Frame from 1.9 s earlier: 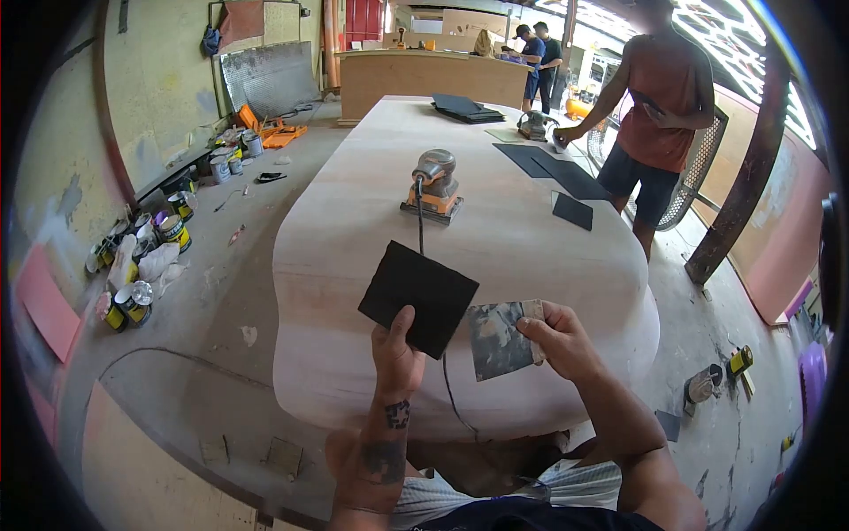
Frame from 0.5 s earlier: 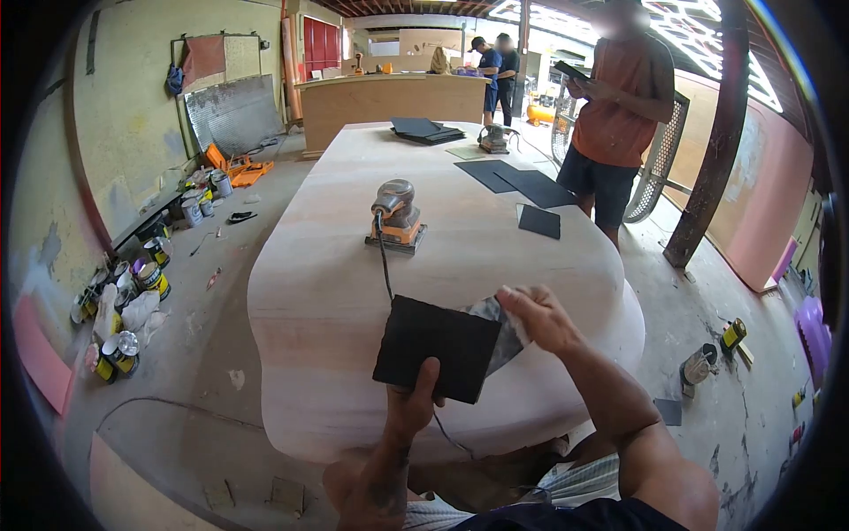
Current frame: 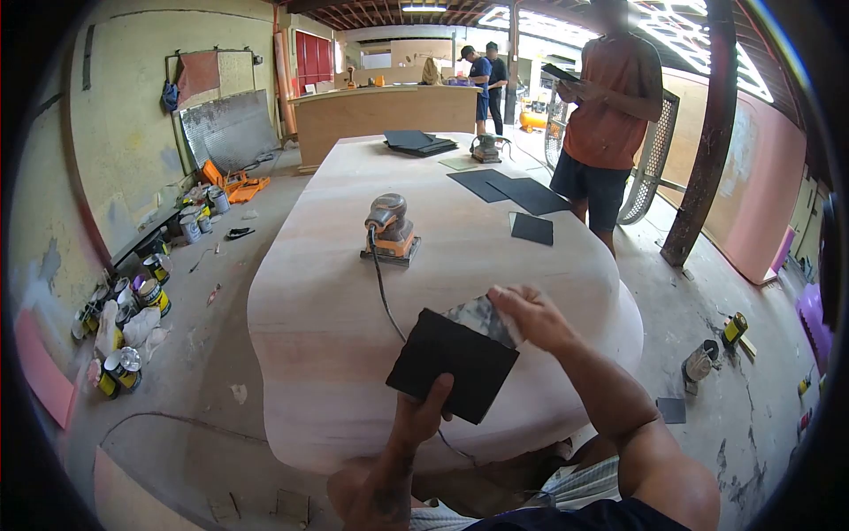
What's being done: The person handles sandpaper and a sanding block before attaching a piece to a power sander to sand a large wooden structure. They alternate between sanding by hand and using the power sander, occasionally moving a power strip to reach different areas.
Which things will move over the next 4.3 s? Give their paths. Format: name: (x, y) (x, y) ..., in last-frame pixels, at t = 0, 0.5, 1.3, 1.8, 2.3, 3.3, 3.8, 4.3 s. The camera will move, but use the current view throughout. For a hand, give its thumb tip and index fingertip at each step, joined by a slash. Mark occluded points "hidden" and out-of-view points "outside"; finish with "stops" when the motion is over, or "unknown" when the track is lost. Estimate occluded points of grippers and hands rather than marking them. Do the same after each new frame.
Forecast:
orange and grey power sander: (390, 231) (390, 231) (390, 231) (390, 231) (384, 239) (507, 406) stops
black sandpaper sheet: (452, 365) (461, 369) (481, 254) (467, 249) stops
black sandpaper sheet with green back: hidden hidden (439, 356) (435, 356) (330, 355) (440, 358) (401, 400) (402, 362)
mottled grey metal scraper: (482, 321) (496, 239) hidden hidden hidden hidden hidden hidden
left hand: (447, 376)/(451, 369) (453, 377)/(456, 376) (434, 362)/(435, 358) (434, 372)/(431, 359) (334, 364)/(333, 357) (458, 367)/(455, 359) (409, 406)/(405, 422) (413, 386)/(414, 388)
right hand: (492, 291)/(486, 319) (519, 227)/(513, 246) (496, 263)/(494, 261) (435, 225)/(451, 204) (375, 224)/(391, 194) (506, 447)/(526, 407) stops

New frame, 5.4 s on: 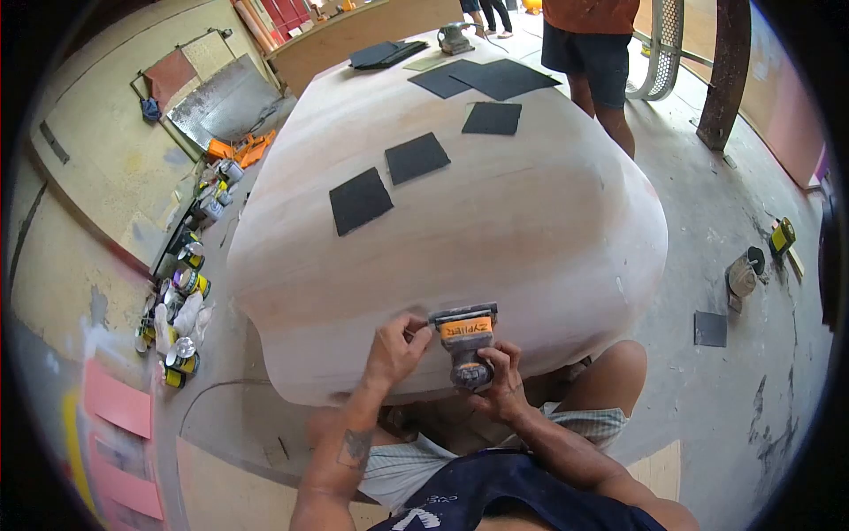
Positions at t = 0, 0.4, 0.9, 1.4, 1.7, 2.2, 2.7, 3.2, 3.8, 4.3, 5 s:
orange and grey power sander: (467, 342) (467, 342) (466, 341) (465, 340) (466, 341) (467, 341) (492, 337) (498, 338) (518, 321) (511, 323) (506, 328)
worn sandpaper piece: hidden hidden hidden hidden hidden hidden hidden hidden (493, 304) (477, 313) (251, 431)
left hand: (433, 333)/(425, 321) (462, 342)/(436, 335) (457, 333)/(448, 326) (453, 325)/(451, 322) (453, 323)/(451, 325) (421, 331)/(431, 345) (443, 326)/(468, 327) (456, 332)/(478, 330) (493, 307)/(492, 289) (480, 299)/(475, 312) (263, 434)/(259, 435)
right hand: (463, 392)/(483, 351) (463, 393)/(484, 352) (457, 391)/(483, 353) (459, 392)/(482, 353) (460, 391)/(482, 352) (456, 385)/(488, 341) (482, 380)/(516, 333) (493, 380)/(525, 333) (536, 348)/(550, 319) (528, 350)/(549, 320) (520, 351)/(535, 320)

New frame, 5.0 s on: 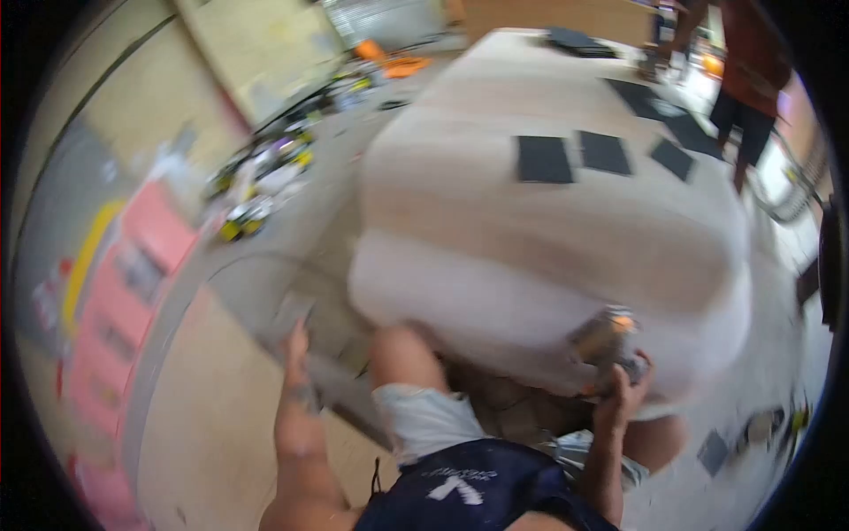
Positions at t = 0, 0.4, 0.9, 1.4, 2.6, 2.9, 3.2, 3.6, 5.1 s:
orange and grey power sander: (609, 344) (594, 302) (581, 312) (578, 312) (460, 433) (456, 432) (452, 431) (458, 429) hidden
black sandpaper sheet: (604, 151) (604, 151) (604, 151) (601, 150) (493, 365) (480, 368) (479, 364) (478, 364) hidden
worn sandpaper piece: (295, 313) (321, 327) stops
left hand: (305, 322)/(299, 321) (420, 257)/(402, 234) (588, 317)/(561, 270) (584, 319)/(569, 289) (462, 446)/(447, 398) (446, 438)/(441, 390) (436, 400)/(426, 394) (436, 395)/(424, 396) unknown
right hand: (618, 369)/(637, 350) (570, 332)/(612, 317) (582, 348)/(619, 318) (616, 159)/(640, 154) (508, 395)/(510, 370) (496, 386)/(496, 369) (490, 390)/(495, 374) (499, 398)/(506, 397) unknown

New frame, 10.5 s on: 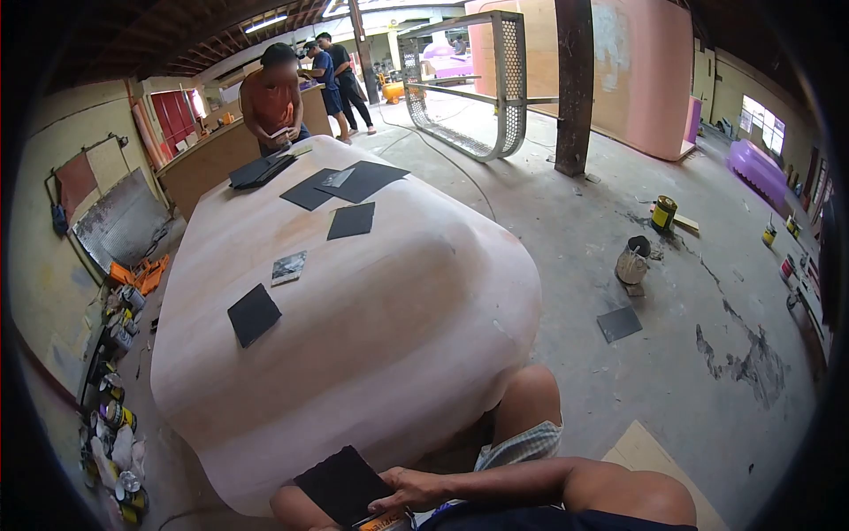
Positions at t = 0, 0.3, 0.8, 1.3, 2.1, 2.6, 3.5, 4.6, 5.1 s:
orange and grey power sander: (385, 524) (390, 527) (386, 530) (385, 528) (388, 529) (387, 527) (344, 505) (379, 529) (367, 511)
black sandpaper sheet: (345, 486) (352, 482) (355, 478) (354, 474) (359, 476) (356, 479) (281, 455) (355, 519) (330, 473)
left hand: outside outside outside outside outside (357, 498)/(360, 498) (279, 487)/(272, 469) (377, 525)/(361, 512) (316, 513)/(349, 499)
right hand: (371, 507)/(364, 507) (379, 503)/(377, 499) (373, 503)/(370, 500) (371, 497)/(368, 494) (373, 500)/(363, 491) (368, 487)/(361, 482) (356, 490)/(327, 466) (401, 520)/(380, 499) (419, 424)/(413, 410)

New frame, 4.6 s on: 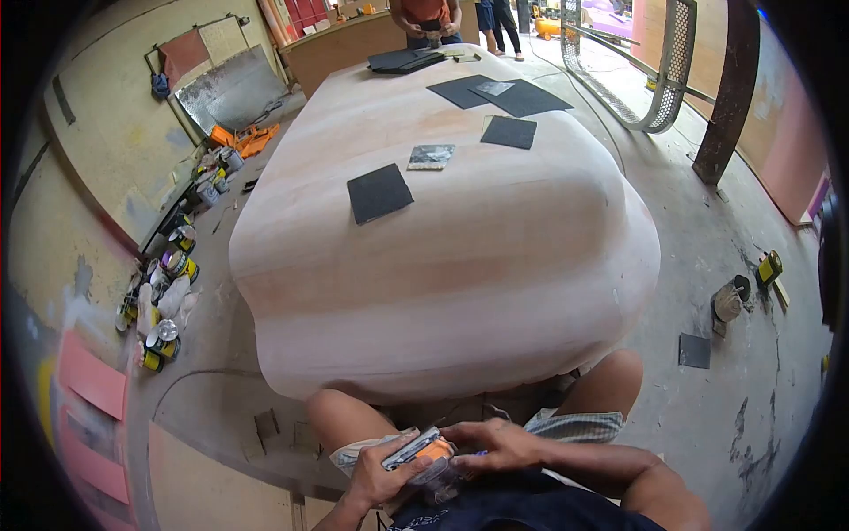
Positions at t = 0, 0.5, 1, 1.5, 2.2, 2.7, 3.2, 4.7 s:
orange and grey power sander: (427, 463) (424, 439) (466, 468) (468, 476) (447, 481) (449, 481) (450, 481) (453, 488)
black sandpaper sheet: (409, 445) (405, 386) (445, 434) (459, 440) (437, 443) (437, 444) (438, 444) (441, 453)
left hand: (429, 459)/(415, 437) (370, 426)/(409, 420) (427, 464)/(441, 429) (447, 464)/(453, 436) (426, 457)/(427, 438) (427, 454)/(434, 437) (421, 450)/(435, 438) (423, 460)/(433, 442)
right hand: (458, 463)/(443, 432) (526, 369)/(522, 350) (491, 415)/(475, 421) (485, 433)/(480, 428) (464, 445)/(452, 432) (468, 445)/(453, 435) (471, 446)/(457, 438) (466, 454)/(458, 441)

